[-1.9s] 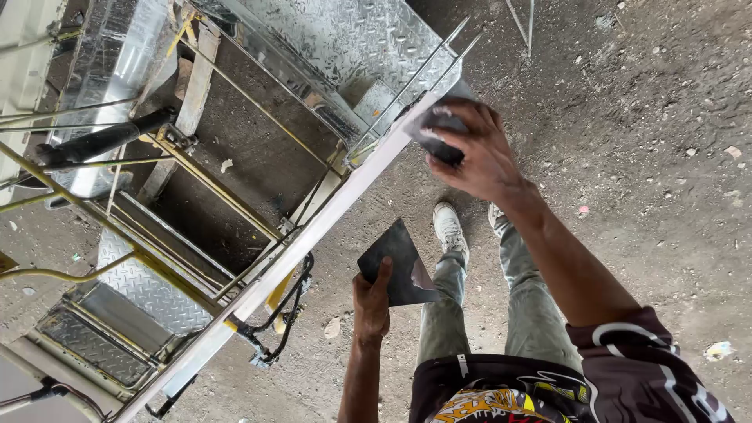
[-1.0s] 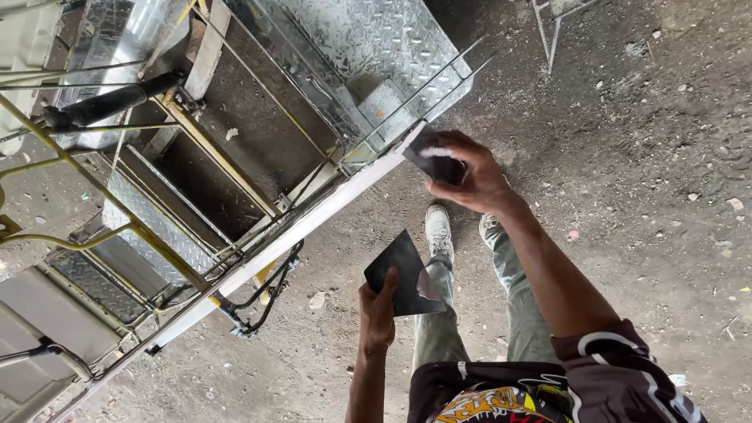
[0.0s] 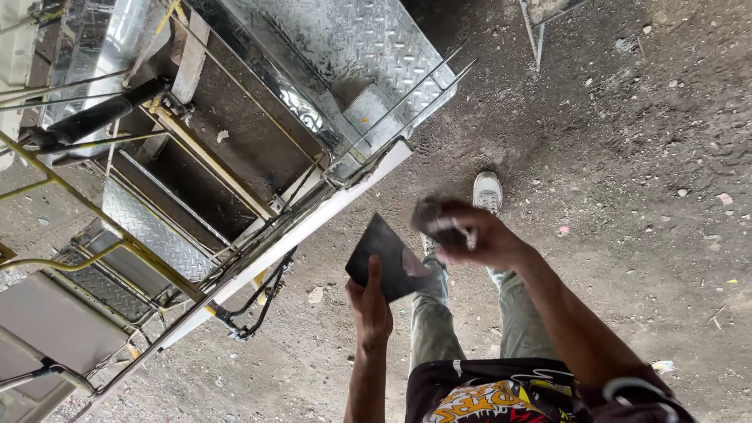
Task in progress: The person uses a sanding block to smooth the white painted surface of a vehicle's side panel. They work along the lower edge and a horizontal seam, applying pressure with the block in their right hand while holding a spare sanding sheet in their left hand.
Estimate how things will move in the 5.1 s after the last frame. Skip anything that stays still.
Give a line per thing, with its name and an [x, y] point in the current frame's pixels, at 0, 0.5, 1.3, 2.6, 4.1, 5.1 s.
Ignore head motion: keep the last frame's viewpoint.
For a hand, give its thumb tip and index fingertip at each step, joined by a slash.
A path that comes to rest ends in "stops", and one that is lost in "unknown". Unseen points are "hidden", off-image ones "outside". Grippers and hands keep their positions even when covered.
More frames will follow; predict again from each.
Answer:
dark metal scraper plate with pink filler blob: [387, 261] [397, 245] [389, 277] [385, 256] [372, 281] [335, 311]
gray metal putty spreader: [439, 223] [470, 233] [412, 153] [441, 279] [430, 299] [384, 334]
left hand: [374, 260]/[385, 265] [385, 241]/[383, 266] [377, 272]/[388, 269] [378, 255]/[380, 278] [359, 279]/[365, 275] [324, 310]/[333, 317]
right hand: [438, 258]/[426, 225] [481, 271]/[456, 254] [405, 181]/[400, 145] [470, 323]/[437, 301] [433, 340]/[417, 311] [382, 367]/[370, 339]

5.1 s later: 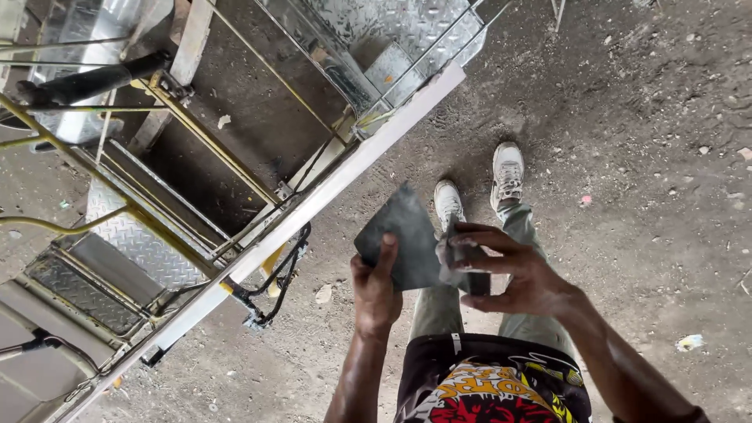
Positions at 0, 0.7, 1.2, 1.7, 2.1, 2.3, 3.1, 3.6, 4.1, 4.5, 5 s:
dark metal scraper plate with pink filler blob: [401, 242] [429, 237] [455, 220] [467, 208] [460, 208] [454, 215] [459, 238] [461, 242] [462, 245] [458, 248] [445, 256]
gray metal putty spreader: [466, 258] [443, 201] [465, 172] [477, 162] [472, 168] [463, 173] [465, 202] [466, 206] [469, 208] [464, 212] [453, 220]
left hand: [389, 241]/[398, 250] [409, 233]/[416, 224] [439, 210]/[446, 208] [447, 194]/[456, 193] [438, 200]/[449, 199] [433, 207]/[446, 208] [439, 228]/[447, 226] [441, 232]/[448, 229] [443, 235]/[450, 232] [440, 237]/[448, 236] [429, 246]/[437, 246]
right hand: [464, 300]/[453, 262] [478, 177]/[479, 122] [520, 239]/[488, 195] [532, 241]/[494, 198] [539, 242]/[504, 200] [520, 194]/[493, 149] [446, 123]/[446, 71] [440, 124]/[443, 62] [454, 117]/[457, 63] [439, 132]/[447, 68] [438, 128]/[440, 68]

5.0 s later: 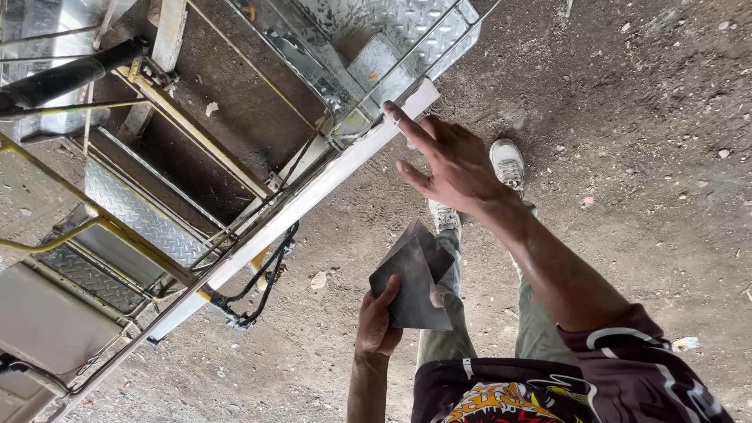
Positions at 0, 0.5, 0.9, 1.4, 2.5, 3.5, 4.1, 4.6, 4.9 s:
dark metal scraper plate with pink filler blob: [410, 289] [392, 298] [388, 303] [370, 304] [355, 309] [360, 309] stops
gray metal putty spreader: [421, 250] [402, 261] [398, 269] [379, 271] [364, 279] [369, 279] stops
left hand: [392, 280]/[403, 275] [374, 289]/[387, 284] [370, 294]/[384, 289] [353, 298]/[369, 291] [340, 304]/[353, 298] [345, 304]/[358, 299] stops
right hand: [399, 164]/[394, 108] [397, 171]/[377, 130] [404, 156]/[376, 120] [410, 152]/[361, 147] [396, 145]/[353, 137] [405, 137]/[353, 133] [395, 155]/[362, 147] [415, 148]/[385, 139] [402, 152]/[368, 140]

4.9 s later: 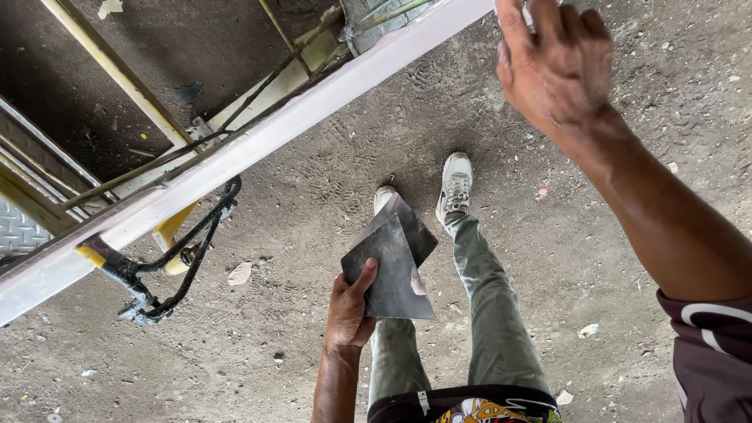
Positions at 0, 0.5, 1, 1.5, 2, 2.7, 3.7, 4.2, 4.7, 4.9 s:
dark metal scraper plate with pink filler blob: [387, 273] [388, 272] [386, 273] [384, 274] [379, 277] [367, 284] [355, 299] [339, 308] [325, 319] [326, 320]
gray metal putty spreader: [402, 231] [403, 231] [401, 233] [398, 234] [392, 238] [379, 246] [364, 260] [347, 270] [330, 282] [330, 283]
left hand: [370, 263]/[381, 260] [372, 264]/[381, 262] [369, 264]/[380, 261] [365, 266]/[376, 263] [360, 269]/[372, 266] [348, 278]/[361, 273] [335, 292]/[350, 286] [320, 302]/[335, 293] [306, 314]/[321, 301] [306, 317]/[320, 308]
right hand: [516, 30]/outside [565, 1]/outside [540, 22]/outside [496, 10]/outside [424, 87]/[430, 15] [384, 108]/[376, 46] [365, 131]/[349, 53] [311, 160]/[283, 100] [258, 190]/[215, 149] [237, 199]/[186, 168]

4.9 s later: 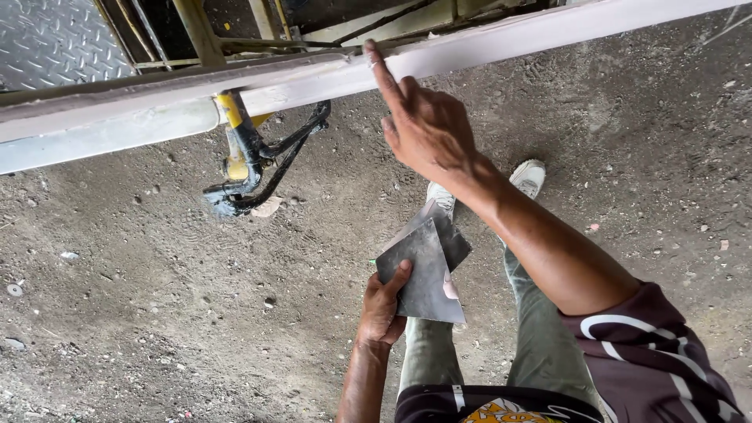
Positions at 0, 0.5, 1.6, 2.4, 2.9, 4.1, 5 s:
dark metal scraper plate with pink filler blob: [421, 275] [432, 273] [473, 264] [533, 241] [597, 226] [718, 222] outside
gray metal putty spreader: [437, 239] [450, 237] [493, 228] [557, 191] [635, 177] outside outside
left hand: [404, 264]/[413, 261] [415, 263]/[425, 261] [459, 253]/[464, 253] [516, 224]/[524, 224] [593, 208]/[588, 211] [730, 192]/[702, 185] outside/[747, 54]
right hand: [386, 114]/[380, 53] [469, 90]/[452, 25] [665, 50]/outside [554, 280]/[555, 222] [569, 297]/[562, 258] outside outside

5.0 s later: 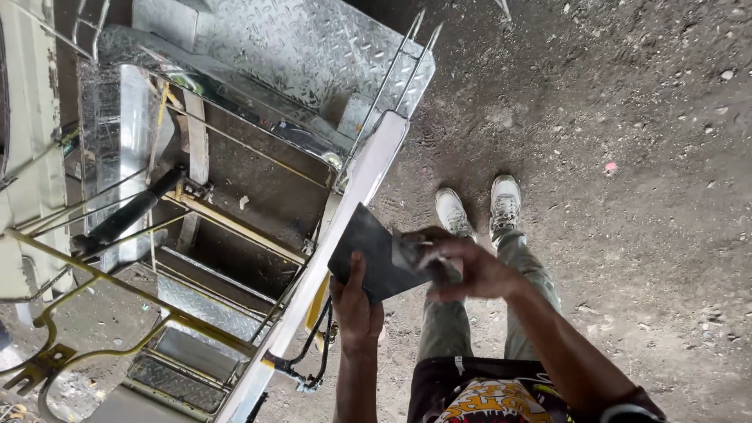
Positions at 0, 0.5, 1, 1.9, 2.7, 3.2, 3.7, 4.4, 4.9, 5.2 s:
dark metal scraper plate with pink filler blob: [374, 258] [361, 278] [357, 280] [348, 284] [349, 295] [348, 299] [356, 279] [376, 289] [372, 279] [362, 284]
gray metal putty spreader: [425, 256] [402, 149] [388, 211] [397, 178] [370, 164] [363, 168] [396, 291] [447, 231] [428, 254] [418, 197]
left hand: [358, 265]/[352, 253] [346, 278]/[345, 264] [342, 280]/[340, 266] [335, 287]/[334, 280] [336, 295]/[341, 290] [335, 298]/[340, 298] [342, 287]/[345, 285] [364, 298]/[371, 312] [364, 279]/[377, 284] [353, 292]/[367, 306]
right hand: [433, 288]/[421, 256] [392, 171]/[389, 159] [386, 237]/[378, 202] [387, 211]/[388, 175] [358, 191]/[376, 155] [345, 199]/[365, 164] [406, 338]/[386, 299] [448, 263]/[437, 232] [448, 283]/[426, 281] [429, 224]/[410, 219]

